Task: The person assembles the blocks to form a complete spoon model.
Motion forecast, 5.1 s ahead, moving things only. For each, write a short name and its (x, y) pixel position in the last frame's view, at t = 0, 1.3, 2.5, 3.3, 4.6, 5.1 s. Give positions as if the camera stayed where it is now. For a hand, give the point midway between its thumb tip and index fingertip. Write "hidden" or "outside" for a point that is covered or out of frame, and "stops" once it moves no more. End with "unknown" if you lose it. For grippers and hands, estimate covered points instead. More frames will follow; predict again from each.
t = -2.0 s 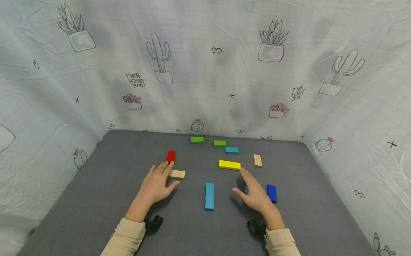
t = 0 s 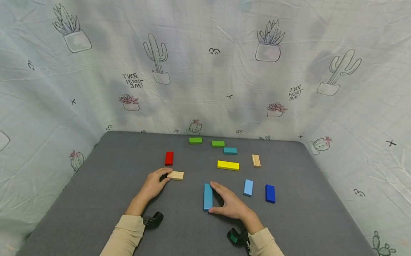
natural wooden block: (175, 175) (176, 175) (176, 176) (178, 175) (205, 175) (208, 175)
left hand: (168, 176) (169, 176) (168, 176) (171, 176) (198, 175) (201, 176)

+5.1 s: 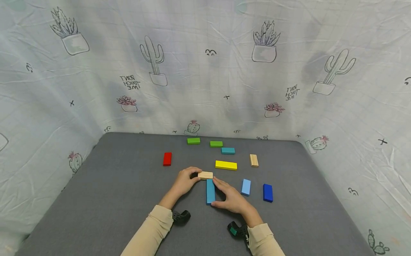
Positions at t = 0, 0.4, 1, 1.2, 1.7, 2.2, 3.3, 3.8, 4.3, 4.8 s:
left hand: (199, 176) (201, 177) (203, 177) (204, 178) (207, 180) stops

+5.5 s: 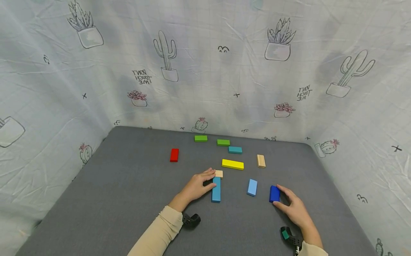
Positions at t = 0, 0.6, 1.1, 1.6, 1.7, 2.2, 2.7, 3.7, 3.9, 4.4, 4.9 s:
dark blue block: (275, 194) (272, 190) (255, 190) (232, 198) (229, 200) (218, 207) (218, 209) (216, 209) (216, 209) (215, 209) hidden
right hand: (274, 195) (271, 191) (254, 191) (230, 199) (227, 200) (215, 207) (214, 209) stops

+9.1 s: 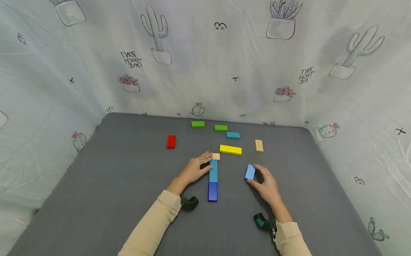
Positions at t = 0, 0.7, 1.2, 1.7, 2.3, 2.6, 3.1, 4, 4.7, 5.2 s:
pale blue block: (250, 173) (243, 174) (230, 184) (223, 193) (220, 198) (219, 202) (217, 204) (216, 210) stops
right hand: (250, 174) (242, 175) (228, 186) (221, 194) (217, 199) (215, 203) (214, 206) (212, 211) stops

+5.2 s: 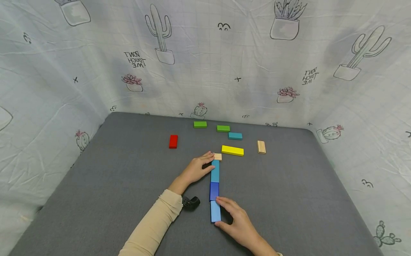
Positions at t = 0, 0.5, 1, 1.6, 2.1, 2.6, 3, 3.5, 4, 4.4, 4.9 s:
right hand: (212, 214) (212, 213) (212, 213) (211, 213) (211, 213) (212, 210) (223, 194) (236, 171) (241, 157) (242, 154) (241, 153)

